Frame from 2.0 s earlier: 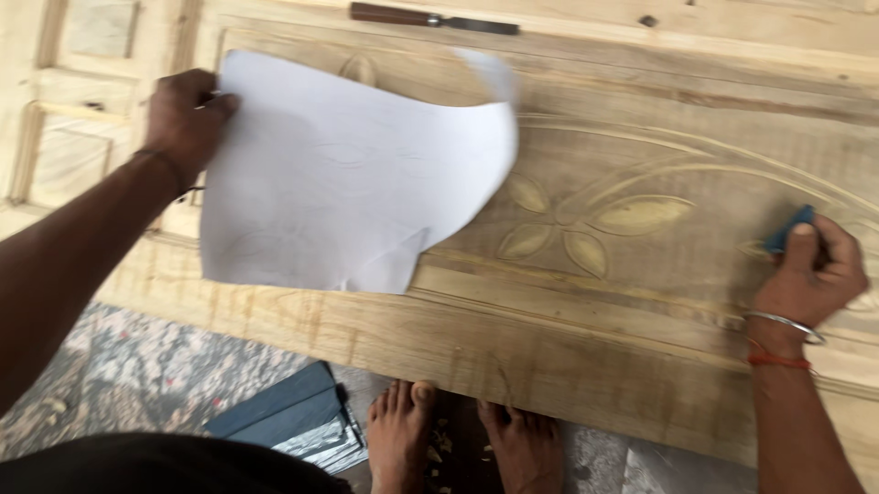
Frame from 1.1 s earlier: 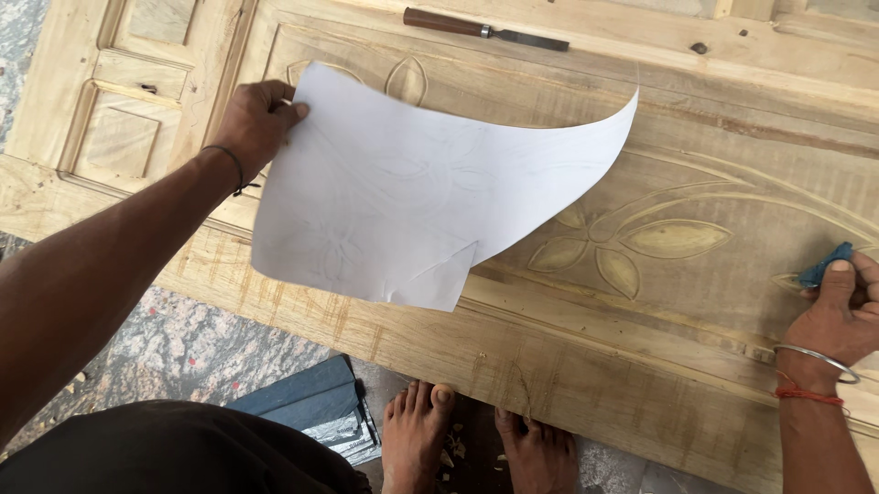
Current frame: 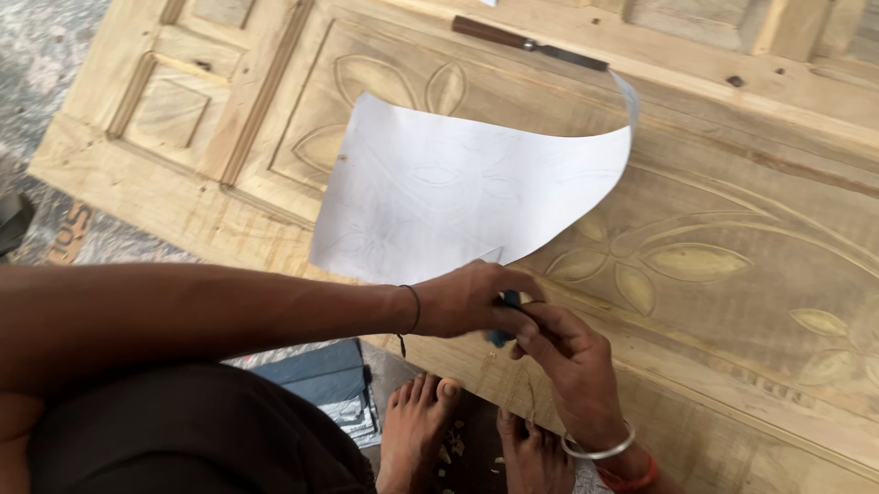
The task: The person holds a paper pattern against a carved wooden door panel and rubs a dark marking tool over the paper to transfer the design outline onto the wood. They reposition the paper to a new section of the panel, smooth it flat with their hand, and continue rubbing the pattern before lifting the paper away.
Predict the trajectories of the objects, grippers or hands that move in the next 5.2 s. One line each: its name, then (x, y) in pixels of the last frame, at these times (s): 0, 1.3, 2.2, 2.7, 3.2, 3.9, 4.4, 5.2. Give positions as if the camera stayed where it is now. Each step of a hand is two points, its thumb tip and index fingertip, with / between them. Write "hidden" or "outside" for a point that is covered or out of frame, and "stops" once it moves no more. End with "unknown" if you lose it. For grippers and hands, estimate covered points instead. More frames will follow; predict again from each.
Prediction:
white paper pattern sheet: (453, 189) (544, 160) (552, 221) (544, 225) (540, 233) (544, 232) (555, 235) (532, 226)
small crumpled dark blue rubbing wad: (505, 316) hidden (298, 160) (298, 160) (298, 160) (298, 160) hidden hidden
left hand: (526, 328)/(536, 308) (408, 114)/(420, 117) (427, 204)/(422, 206) (421, 210)/(416, 214) (408, 202)/(405, 198) (406, 204)/(408, 198) (310, 171)/(317, 155) (404, 219)/(395, 191)
right hand: (535, 329)/(525, 309) (601, 326)/(599, 311) (729, 301)/(768, 286) (734, 313)/(794, 304) (728, 314)/(788, 305) (737, 316)/(789, 305) (729, 313)/(730, 297) (718, 308)/(729, 295)

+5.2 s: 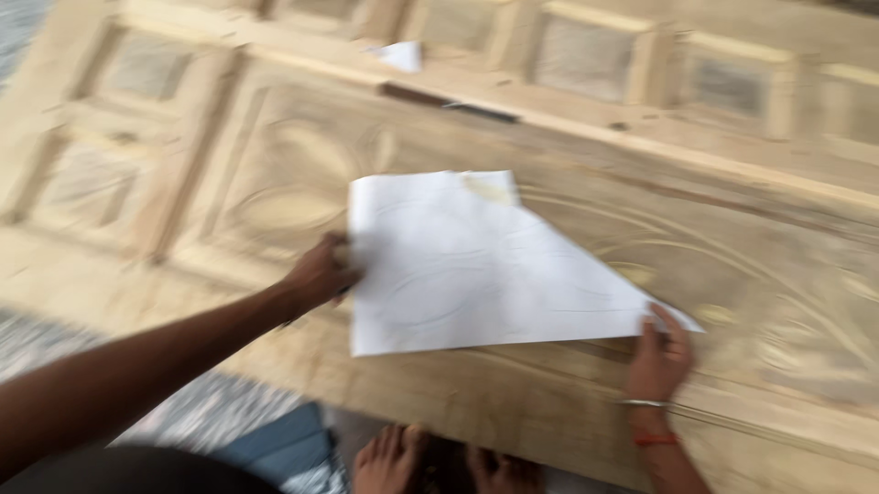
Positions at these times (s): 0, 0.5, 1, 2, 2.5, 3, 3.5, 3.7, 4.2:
white paper pattern sheet: (481, 268) (441, 265) (468, 300) (721, 375) (657, 358) (640, 357) (632, 386) (633, 441) (634, 486)
small crumpled dark blue rubbing wad: hidden (307, 287) hidden hidden hidden hidden hidden (525, 356) (510, 412)
left hand: (359, 274)/(347, 247) (333, 264)/(333, 249) (500, 67)/(508, 44) (621, 298)/(610, 298) (573, 292)/(545, 292) (561, 290)/(544, 280) (557, 315)/(545, 299) (532, 382)/(522, 364) (508, 442)/(496, 422)
right hand: (644, 317)/(650, 305) (625, 325)/(632, 308) (677, 390)/(690, 348) outside (869, 477)/(856, 464) outside/(841, 481) outside outside outside

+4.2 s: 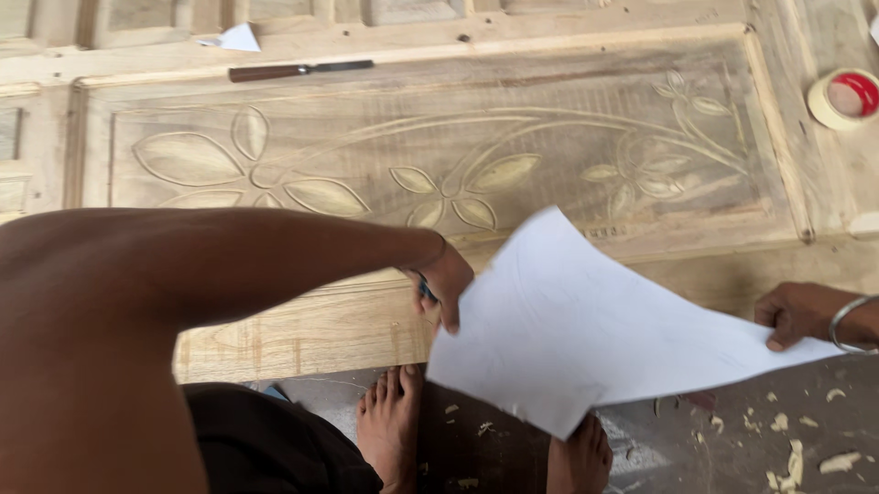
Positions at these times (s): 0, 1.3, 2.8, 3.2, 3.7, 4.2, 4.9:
white paper pattern sheet: (577, 329) (615, 145) (545, 209) (559, 252) (613, 255) (680, 371) (711, 431)
left hand: (455, 333)/(442, 325) (480, 106)/(458, 104) (459, 162)/(452, 155) (498, 204)/(491, 205) (528, 194)/(522, 198) (511, 198)/(500, 198) (467, 298)/(453, 272)
right hand: (754, 355)/(753, 341) (738, 238)/(757, 229) (754, 283)/(755, 272) (709, 304)/(711, 276) (767, 304)/(778, 300) (834, 343)/(826, 308) (696, 332)/(691, 328)

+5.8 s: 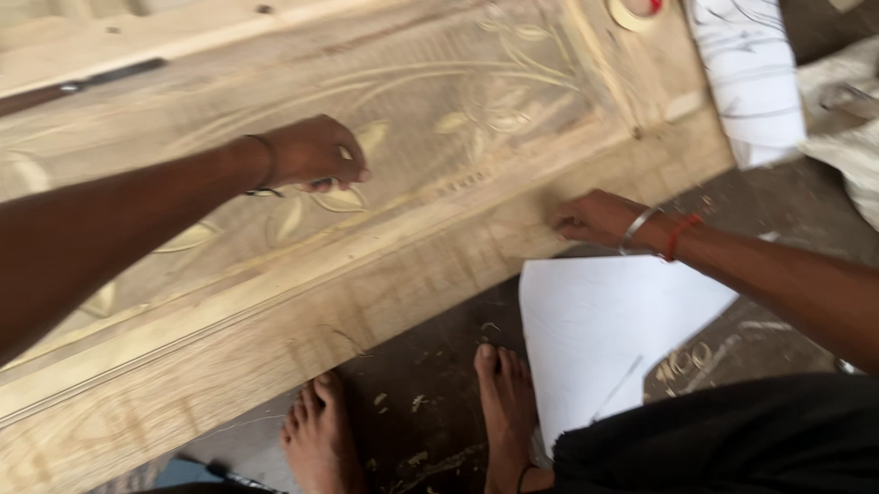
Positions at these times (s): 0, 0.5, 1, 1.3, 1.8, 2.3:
left hand: (335, 406)/(318, 375) (334, 408)/(319, 376) (354, 187)/(358, 165) (388, 259)/(414, 243) (379, 260)/(405, 239) (382, 227)/(393, 208)
right hand: (563, 235)/(561, 226) (556, 226)/(554, 215) (533, 196)/(527, 177) (474, 209)/(453, 188) (445, 206)/(423, 185) (412, 209)/(394, 191)

